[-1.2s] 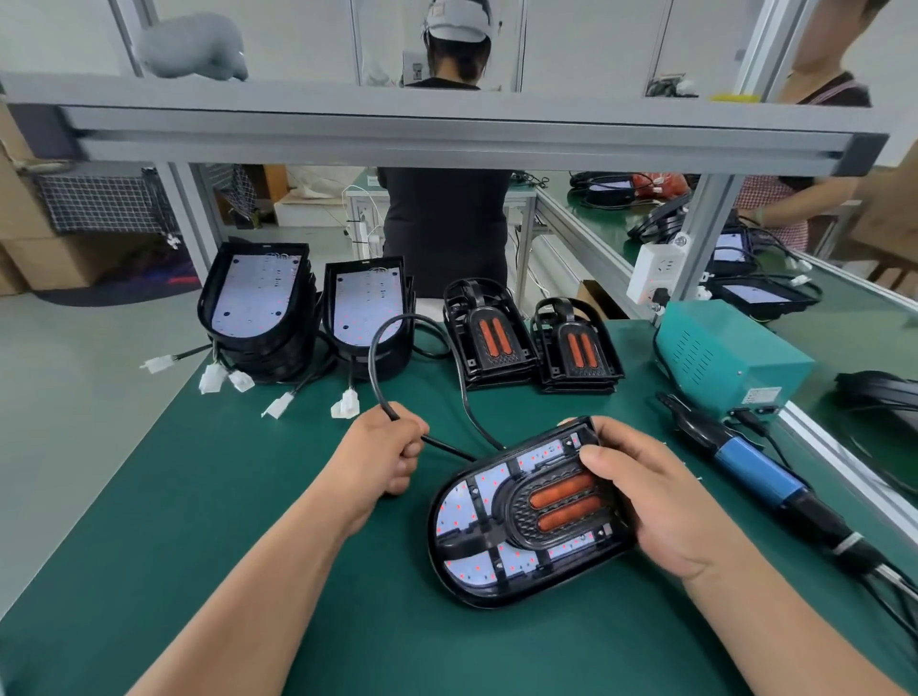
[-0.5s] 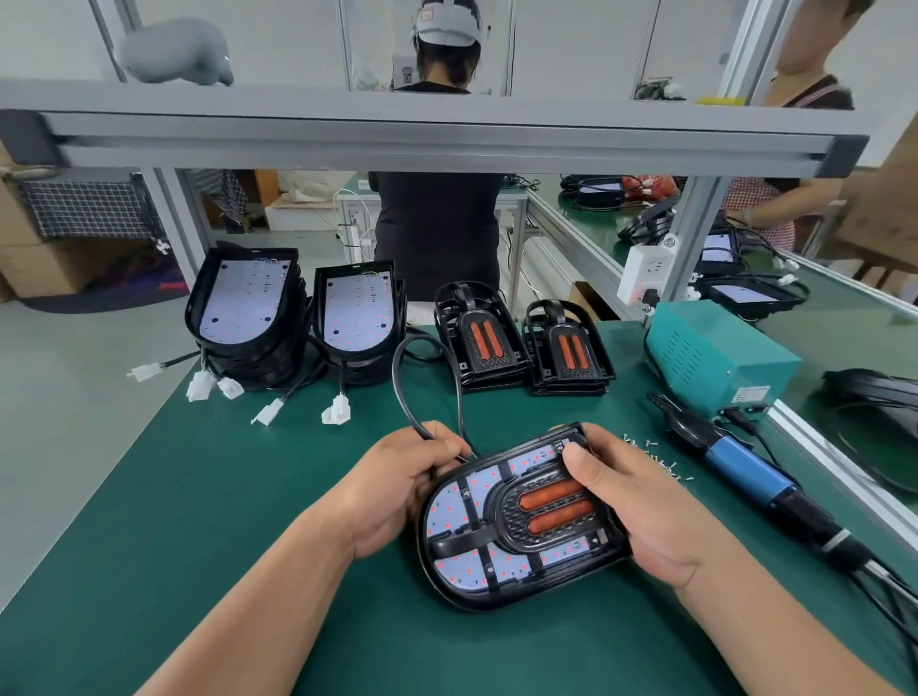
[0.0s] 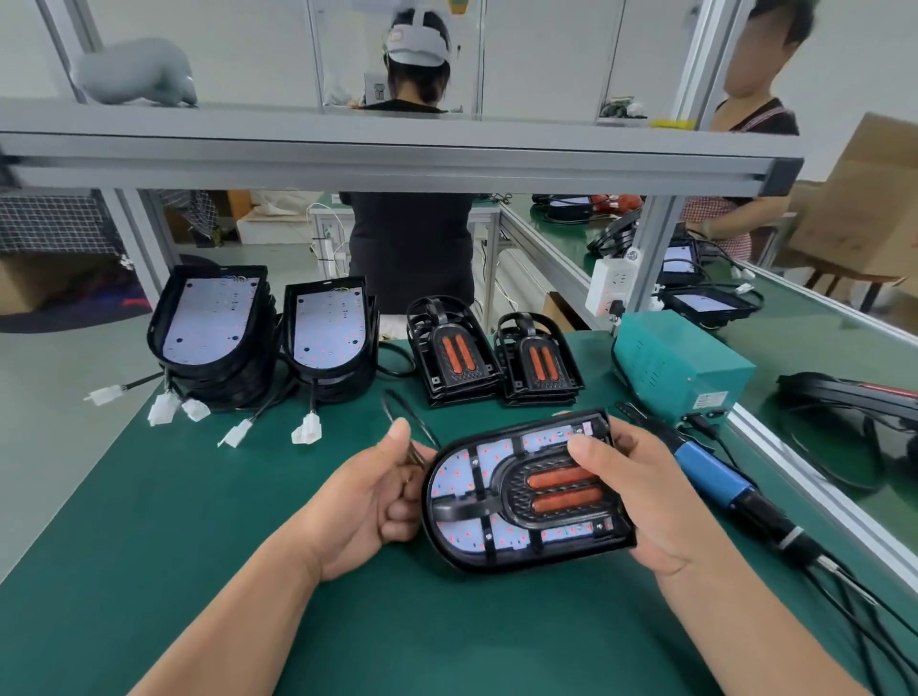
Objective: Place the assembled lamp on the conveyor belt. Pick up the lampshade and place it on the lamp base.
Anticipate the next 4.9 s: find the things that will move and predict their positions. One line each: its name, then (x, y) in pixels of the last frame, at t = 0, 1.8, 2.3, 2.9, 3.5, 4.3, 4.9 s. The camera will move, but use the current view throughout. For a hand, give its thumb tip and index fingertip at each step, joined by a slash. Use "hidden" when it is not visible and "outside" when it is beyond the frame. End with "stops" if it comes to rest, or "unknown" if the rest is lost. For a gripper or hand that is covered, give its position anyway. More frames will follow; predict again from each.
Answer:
assembled black lamp with orange strips: (528, 491) outside outside outside hidden hidden hidden
black lamp base with white LED board: (330, 329) (330, 329) (330, 329) (330, 329) (330, 329) (324, 328) (374, 307)
left hand: (411, 423)/(431, 465) (438, 477)/(433, 500) (438, 474)/(433, 500) (421, 481)/(441, 476) (402, 468)/(422, 448) (386, 456)/(400, 444) (397, 451)/(412, 452)
right hand: (560, 444)/(545, 436) outside outside outside (534, 399)/(525, 392) (373, 322)/(380, 318) (413, 325)/(416, 327)

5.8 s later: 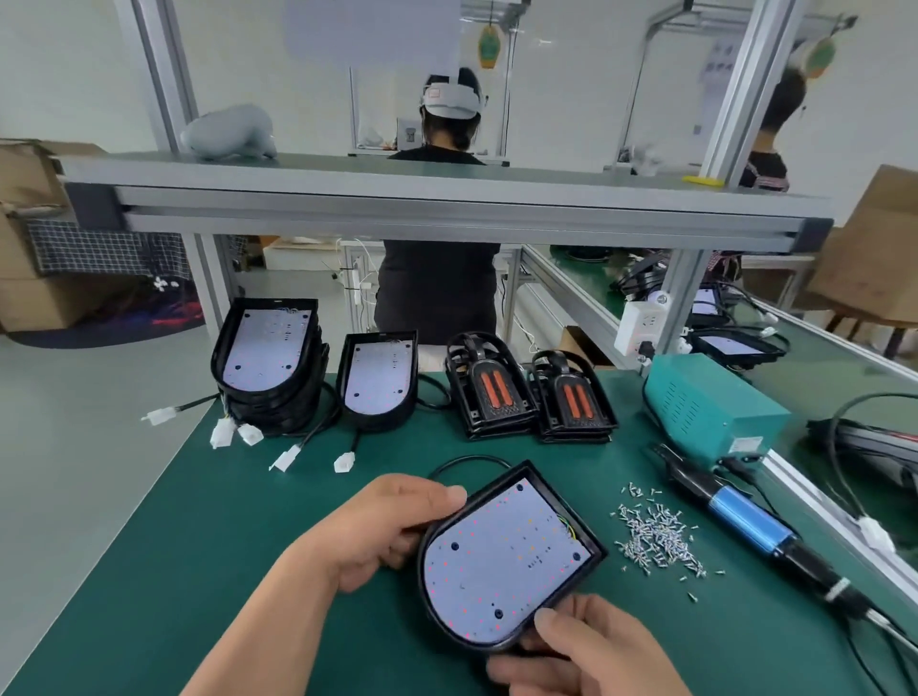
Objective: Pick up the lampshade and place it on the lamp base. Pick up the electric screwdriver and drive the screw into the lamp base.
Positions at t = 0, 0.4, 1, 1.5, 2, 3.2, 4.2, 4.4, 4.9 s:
black lamp base with white LED board: (505, 557) (495, 571) (514, 583) (514, 583) (514, 591) (524, 601) stops
black lampshade frame with orange strips: (571, 392) (571, 392) (565, 388) (584, 381) (540, 533) (531, 589) stops
blue and black electric screwdriver: (760, 527) (760, 527) (760, 527) (760, 527) (760, 527) (760, 527) (760, 504) (757, 480) (738, 427)
metal screwdriver bit: hidden hidden hidden hidden hidden hidden hidden (844, 640) (702, 529)
left hand: (467, 496)/(452, 527) (467, 524)/(471, 526) (486, 505)/(429, 532) (480, 502)/(475, 536) (444, 448)/(475, 516) (488, 533)/(481, 543) (450, 483)/(463, 496) (456, 483)/(472, 490) (461, 486)/(461, 486)
right hand: (518, 646)/(520, 646) (573, 581)/(577, 609) (555, 402)/(589, 389) (585, 406)/(597, 397) (577, 572)/(539, 503) (579, 562)/(551, 516) (739, 507)/(769, 526) (743, 469)/(739, 484) (721, 391)/(713, 409)

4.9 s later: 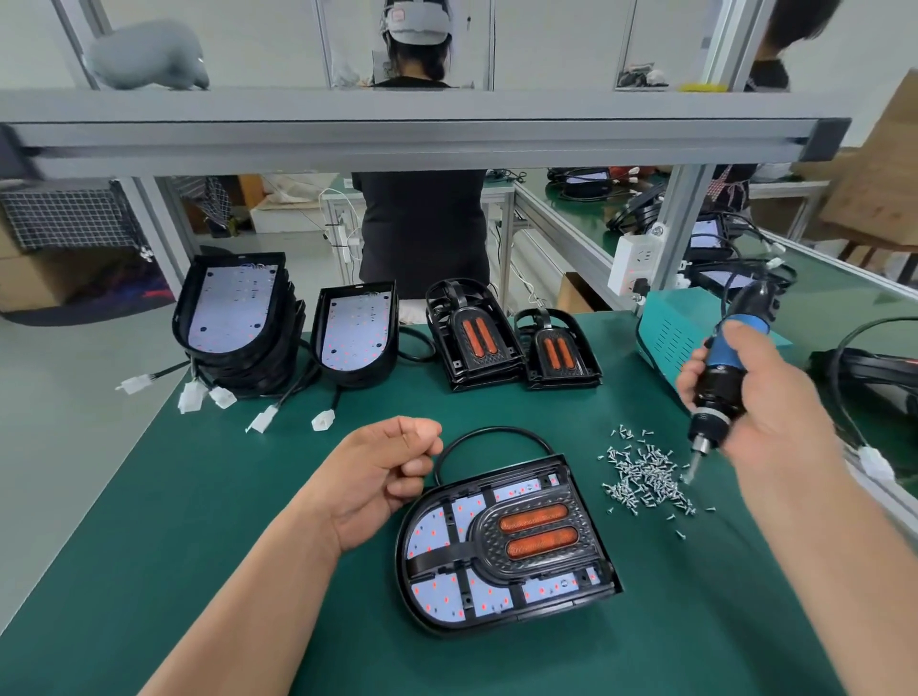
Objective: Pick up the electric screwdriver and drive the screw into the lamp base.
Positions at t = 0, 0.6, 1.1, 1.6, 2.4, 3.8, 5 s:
blue and black electric screwdriver: (730, 359) (634, 340) (588, 351) (588, 356) (591, 367) (508, 389) (581, 372)
metal screwdriver bit: (693, 468) (516, 434) (472, 436) (474, 440) (478, 451) (448, 505) (470, 463)
small silver screw: hidden (453, 445) (460, 448) (460, 451) (465, 460) (442, 517) (457, 474)
left hand: (437, 438)/(439, 438) (446, 455)/(457, 444) (456, 462)/(466, 451) (460, 464)/(464, 448) (463, 470)/(468, 452) (432, 501)/(447, 493) (459, 488)/(463, 480)
right hand: (715, 323)/(706, 343) (598, 307)/(602, 318) (562, 317)/(565, 326) (565, 323)/(568, 332) (567, 337)/(567, 342) (485, 377)/(489, 347) (566, 339)/(568, 323)

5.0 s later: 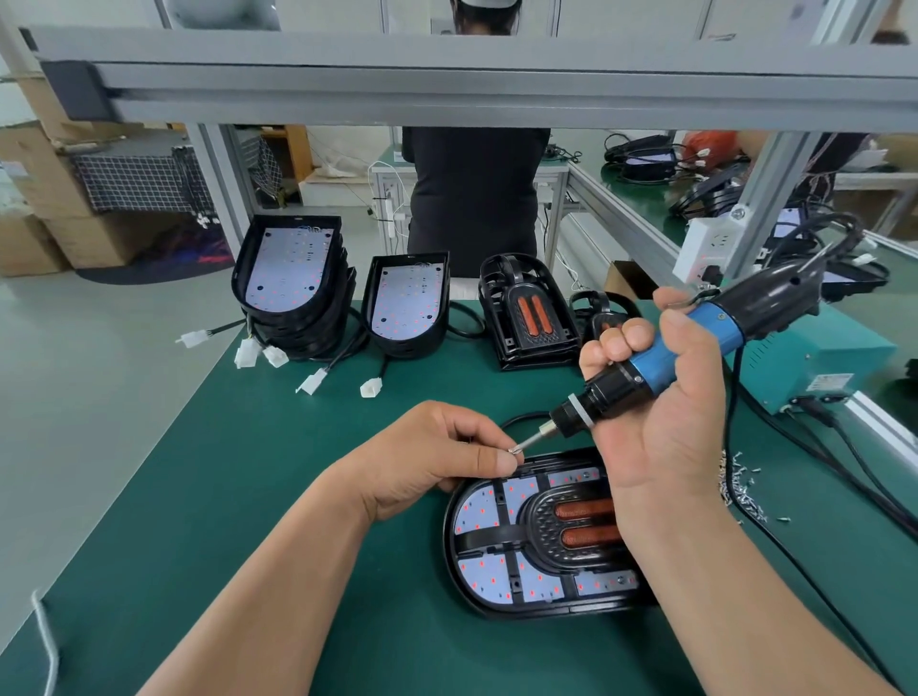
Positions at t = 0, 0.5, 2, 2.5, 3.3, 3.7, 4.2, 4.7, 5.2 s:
blue and black electric screwdriver: (681, 350) (680, 349) (678, 338) (672, 343) (628, 352) (616, 355) (604, 351) (589, 354) (648, 349)
metal screwdriver bit: (528, 442) (527, 443) (529, 448) (528, 446) (512, 480) (512, 483) (510, 484) (507, 482) (516, 476)
small silver screw: (512, 452) (512, 453) (514, 458) (514, 457) (499, 493) (499, 497) (497, 497) (497, 497) hidden
left hand: (514, 467)/(517, 459) (518, 468)/(519, 463) (515, 467)/(523, 460) (511, 468)/(522, 451) (491, 468)/(511, 456) (490, 468)/(512, 456) (491, 468)/(512, 457) (488, 469)/(509, 461) (497, 455)/(508, 461)
right hand: (646, 318)/(651, 300) (645, 317)/(648, 298) (637, 315)/(636, 286) (642, 307)/(638, 294) (575, 340)/(581, 311) (560, 354)/(560, 319) (544, 366)/(555, 332) (524, 376)/(528, 328) (595, 352)/(586, 299)

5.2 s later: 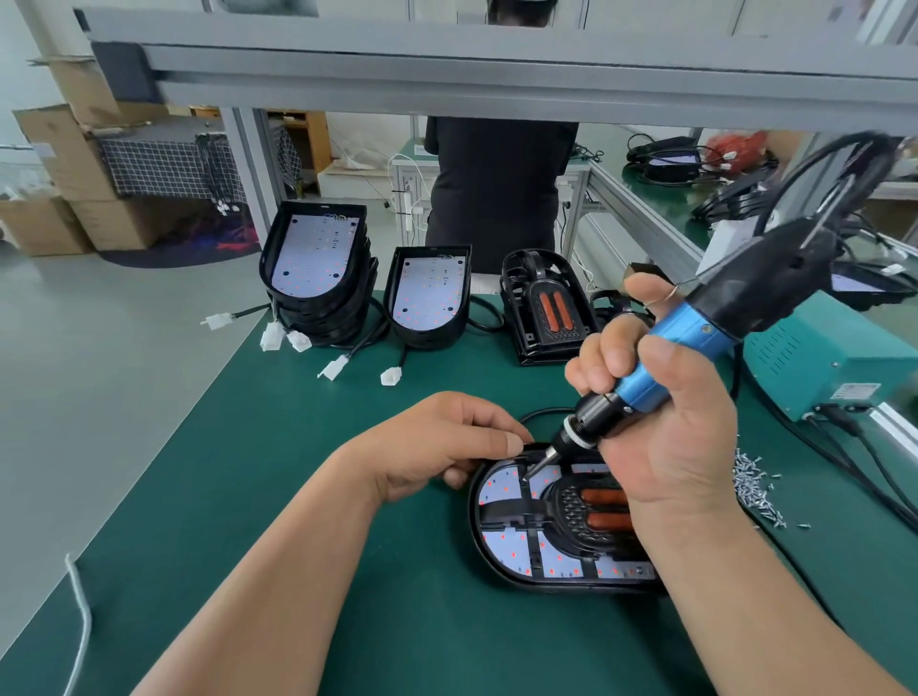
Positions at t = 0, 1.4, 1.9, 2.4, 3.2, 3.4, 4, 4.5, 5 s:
blue and black electric screwdriver: (680, 346) (700, 348) (695, 355) (709, 356) (701, 356) (692, 359) (705, 361) stops
metal screwdriver bit: (535, 469) (541, 476) (541, 476) (542, 473) (544, 470) (545, 469) (556, 431) (557, 438) (568, 425)
left hand: (518, 447)/(527, 454) (516, 454)/(517, 461) (524, 451)/(542, 449) (490, 458)/(492, 471) (482, 453)/(488, 466) (493, 450)/(497, 462) (535, 442)/(532, 449) (535, 443)/(534, 453) (549, 430)/(544, 440)
right hand: (626, 347)/(618, 294) (659, 330)/(657, 298) (660, 332)/(659, 306) (679, 324)/(674, 307) (674, 326)/(669, 309) (661, 328)/(660, 311) (685, 314)/(677, 320) (677, 319)/(671, 327) (701, 318)/(680, 327)

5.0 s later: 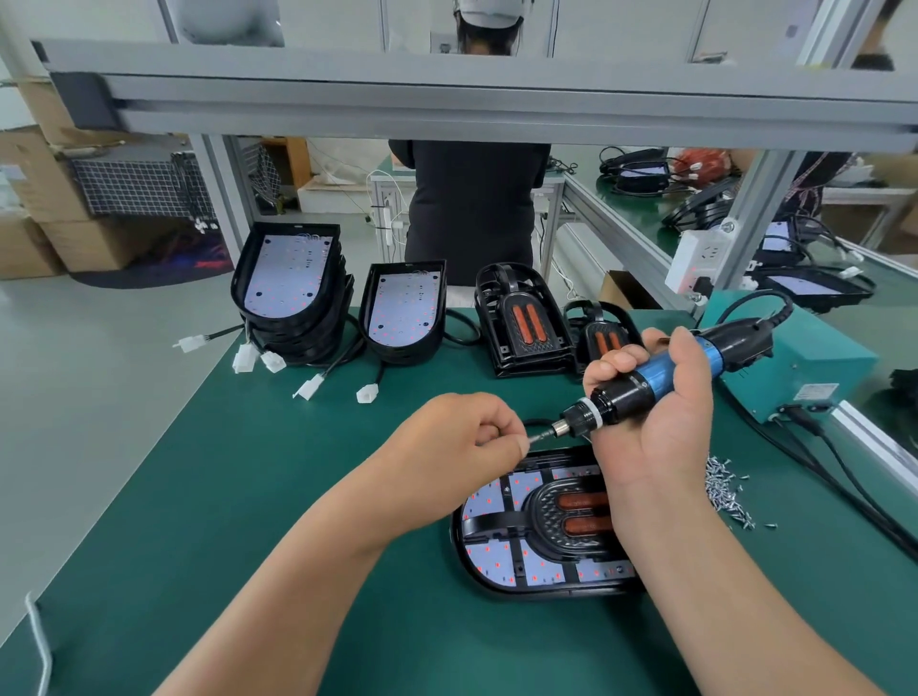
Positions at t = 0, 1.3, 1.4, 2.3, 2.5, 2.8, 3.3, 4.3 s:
blue and black electric screwdriver: (666, 373) (687, 365) (685, 368) (668, 364) (673, 360) (669, 361) (664, 363) (654, 367)
metal screwdriver bit: (539, 436) (552, 426) (550, 428) (529, 423) (527, 419) (526, 422) (525, 426) (519, 426)
left hand: (520, 442)/(515, 453) (495, 388)/(507, 397) (462, 396)/(481, 384) (489, 429)/(499, 423) (494, 440)/(507, 430) (495, 445)/(507, 434) (493, 445)/(505, 435) (491, 437)/(500, 425)
right hand: (661, 328)/(643, 337) (688, 320)/(665, 330) (686, 325)/(663, 334) (665, 326)/(649, 330) (668, 319)/(654, 324) (662, 322)/(651, 327) (657, 323)/(646, 328) (649, 327)/(637, 339)

